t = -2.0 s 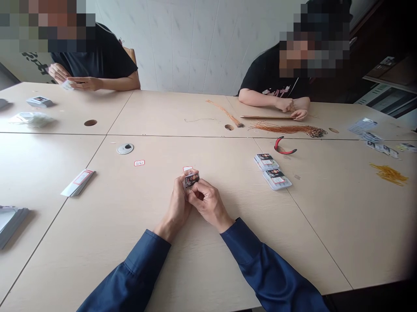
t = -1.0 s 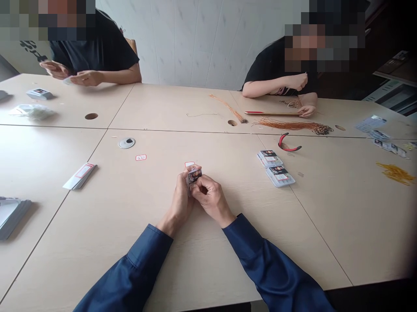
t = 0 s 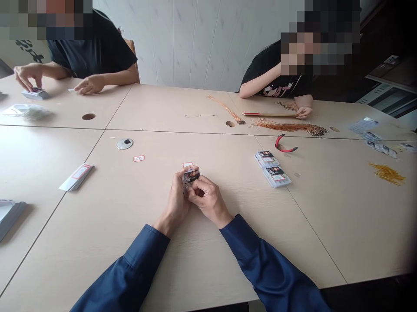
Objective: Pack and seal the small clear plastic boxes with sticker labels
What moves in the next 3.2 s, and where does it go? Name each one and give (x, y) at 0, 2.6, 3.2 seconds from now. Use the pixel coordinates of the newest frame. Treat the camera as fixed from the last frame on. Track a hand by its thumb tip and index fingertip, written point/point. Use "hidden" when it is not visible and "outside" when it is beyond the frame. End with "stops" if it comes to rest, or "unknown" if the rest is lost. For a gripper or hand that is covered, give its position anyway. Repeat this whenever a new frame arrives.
left hand: (188, 170)/(197, 170) (183, 170)/(191, 165) (181, 166)/(192, 163)
right hand: (190, 188)/(197, 198) (180, 189)/(186, 184) (194, 182)/(191, 185)

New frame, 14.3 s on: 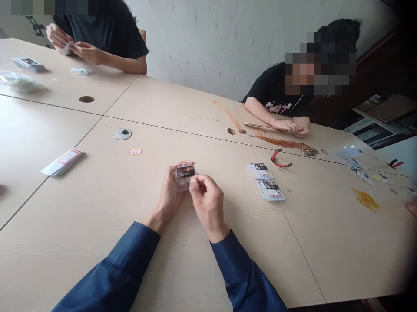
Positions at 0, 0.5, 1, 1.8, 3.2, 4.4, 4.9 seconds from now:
right hand: (194, 181)/(191, 183) (184, 188)/(185, 190) (184, 188)/(185, 192) (184, 187)/(186, 193) (183, 186)/(190, 196) (185, 188)/(191, 196) (185, 189)/(191, 197)

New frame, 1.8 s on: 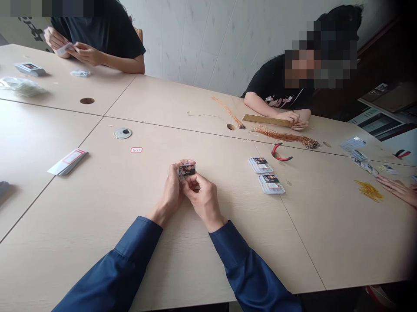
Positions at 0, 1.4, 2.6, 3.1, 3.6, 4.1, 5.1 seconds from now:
right hand: (183, 182)/(185, 187) (183, 181)/(189, 190) (185, 183)/(191, 191) (185, 184)/(190, 191) (190, 180)/(191, 185) (196, 178)/(194, 186) (186, 184)/(188, 188)

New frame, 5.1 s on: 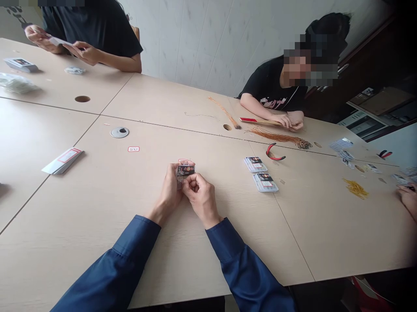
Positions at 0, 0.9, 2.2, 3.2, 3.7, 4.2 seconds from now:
right hand: (184, 182)/(185, 186) (184, 184)/(187, 188) (202, 187)/(199, 194) (240, 217)/(246, 238) (275, 277)/(282, 293) (186, 183)/(186, 184)

